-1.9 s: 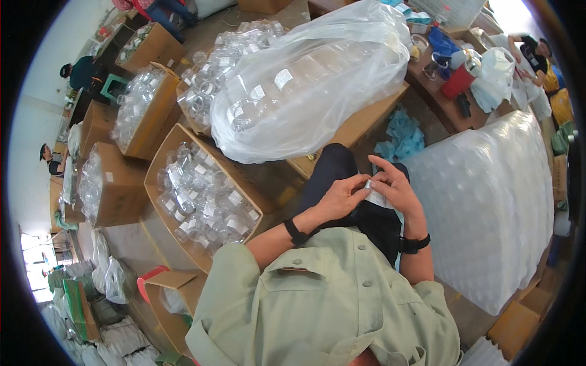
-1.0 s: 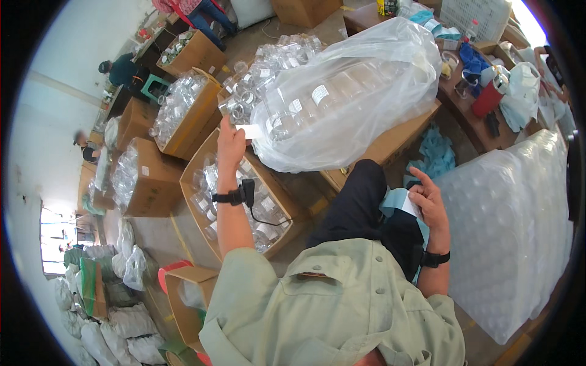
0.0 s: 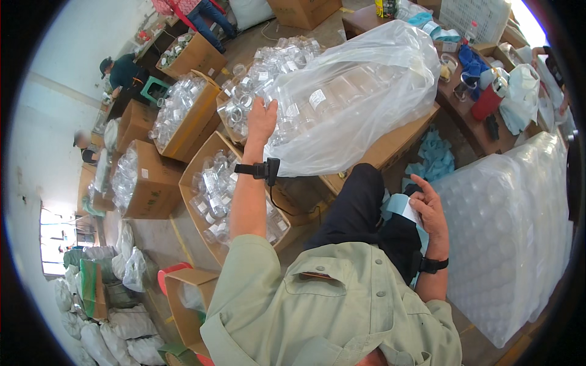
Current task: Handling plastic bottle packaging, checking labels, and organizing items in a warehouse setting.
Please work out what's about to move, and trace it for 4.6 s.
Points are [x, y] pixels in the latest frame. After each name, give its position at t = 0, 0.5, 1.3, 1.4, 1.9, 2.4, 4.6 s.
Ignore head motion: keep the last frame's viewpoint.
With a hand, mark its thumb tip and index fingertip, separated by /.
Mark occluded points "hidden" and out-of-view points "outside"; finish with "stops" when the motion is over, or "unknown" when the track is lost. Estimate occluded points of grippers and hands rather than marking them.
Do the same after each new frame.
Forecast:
blue backing strip of labels: [401, 207] [398, 207] [395, 209] [395, 209] [396, 209] [395, 211] [377, 217]
clear plastic jar: [298, 116] [298, 116] [298, 116] [298, 116] [298, 116] [283, 120] [180, 204]
left hand: [276, 102]/[259, 99] [291, 112]/[266, 97] [269, 128]/[262, 108] [269, 128]/[260, 109] [275, 139]/[252, 126] [292, 142]/[273, 134] [200, 208]/[193, 207]
right hand: [412, 203]/[413, 178] [407, 202]/[407, 177] [404, 204]/[404, 179] [405, 205]/[405, 179] [407, 205]/[407, 181] [402, 206]/[402, 182] [380, 212]/[375, 192]

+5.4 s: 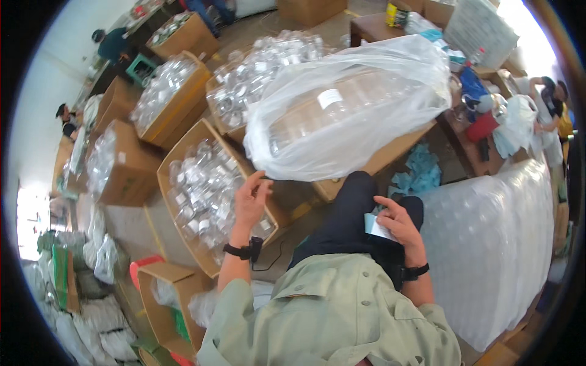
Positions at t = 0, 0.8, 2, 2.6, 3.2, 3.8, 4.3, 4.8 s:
clear plastic jar: [333, 105] [302, 123] [220, 231] hidden hidden hidden hidden hidden
left hand: [267, 183]/[264, 172] [307, 147]/[286, 127] [234, 240]/[230, 240] unknown

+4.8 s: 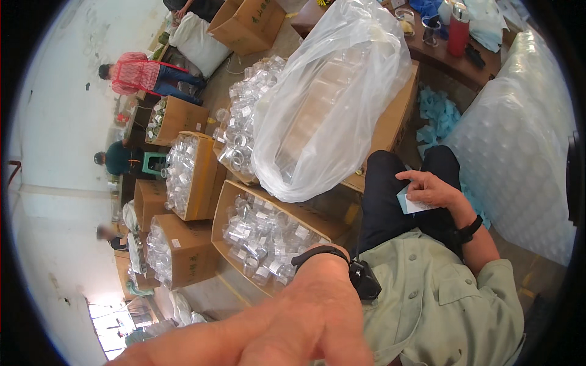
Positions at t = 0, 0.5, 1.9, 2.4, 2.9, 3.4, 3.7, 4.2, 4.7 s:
blue backing strip of labels: [412, 200] [412, 203] [412, 201] [412, 199] [417, 197] [421, 199] [421, 202] [431, 215] [426, 204]
left hand: outside/[120, 354] outside/[93, 319] unknown
right hand: [411, 198]/[399, 179] [412, 200]/[401, 180] [411, 197]/[400, 179] [411, 194]/[400, 176] [416, 193]/[405, 174] [416, 194]/[406, 173] [421, 198]/[410, 173] [430, 207]/[420, 177] [433, 199]/[422, 170]

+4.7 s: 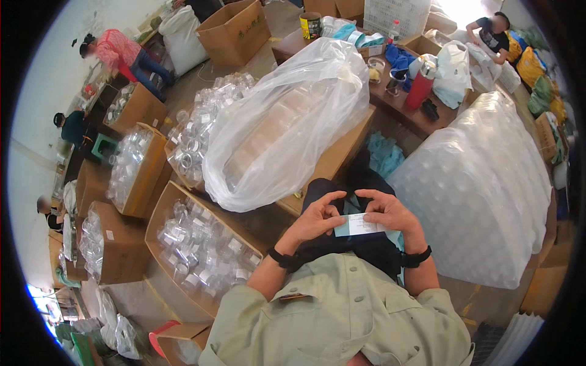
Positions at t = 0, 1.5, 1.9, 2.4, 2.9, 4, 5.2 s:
left hand: [344, 221]/[346, 195] [308, 107]/[299, 85] [259, 147]/[253, 119] [249, 170]/[240, 142] [268, 155]/[257, 126] [274, 150]/[265, 122] [330, 90]/[323, 78]
right hand: [366, 221]/[358, 195] [366, 213]/[360, 192] [363, 218]/[354, 196] [359, 221]/[349, 200] [357, 222]/[348, 201] [356, 224]/[346, 204] [364, 215]/[356, 198]

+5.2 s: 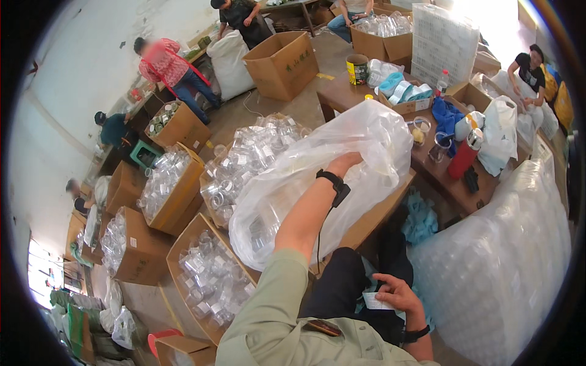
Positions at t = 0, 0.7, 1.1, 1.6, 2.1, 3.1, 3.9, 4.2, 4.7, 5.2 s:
blue backing strip of labels: [376, 300] [376, 299] [376, 299] [377, 302] [375, 304] [362, 313] stops
white printed label: [377, 300] [377, 300] [377, 300] [378, 302] [376, 304] [363, 314] [358, 316] stops
left hand: [370, 157]/[364, 142] [379, 156]/[374, 141] [384, 152]/[379, 138] [388, 148]/[385, 134] [357, 153]/[354, 142] [254, 243]/[232, 202] [261, 238]/[240, 198] [268, 237]/[250, 198] [277, 240]/[268, 207] [305, 221]/[298, 198]
right hand: [376, 299]/[375, 279] [375, 298]/[373, 279] [375, 296]/[373, 279] [375, 299]/[372, 281] [373, 302]/[370, 281] [358, 313]/[353, 292] stops

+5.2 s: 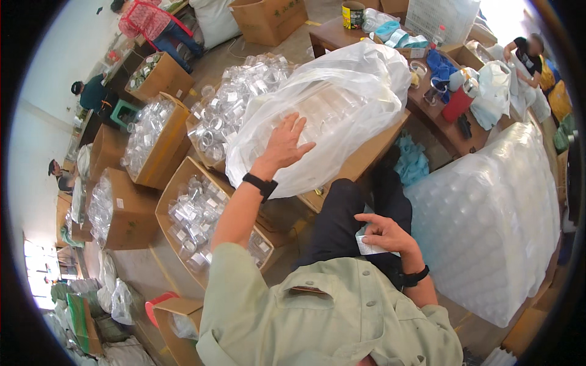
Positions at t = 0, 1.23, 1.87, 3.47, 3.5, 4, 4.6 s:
blue backing strip of labels: [369, 243] [376, 219] [382, 225] [390, 222] [390, 222] [382, 227] [387, 222]
white printed label: [370, 245] [374, 218] [376, 223] [240, 152] [240, 152] [249, 157] [249, 157]
white printed label: hidden hidden hidden [390, 220] [390, 220] [383, 226] [362, 216]
left hand: [310, 143]/[303, 118] [366, 219]/[364, 203] [369, 215]/[375, 211] [244, 147]/[223, 142] [244, 146]/[222, 143] [299, 174]/[290, 155] [352, 210]/[356, 191]
right hand: [365, 242]/[358, 219] [378, 218]/[375, 191] [381, 218]/[377, 195] [397, 218]/[394, 192] [397, 218]/[394, 192] [386, 222]/[380, 197] [389, 220]/[386, 192]

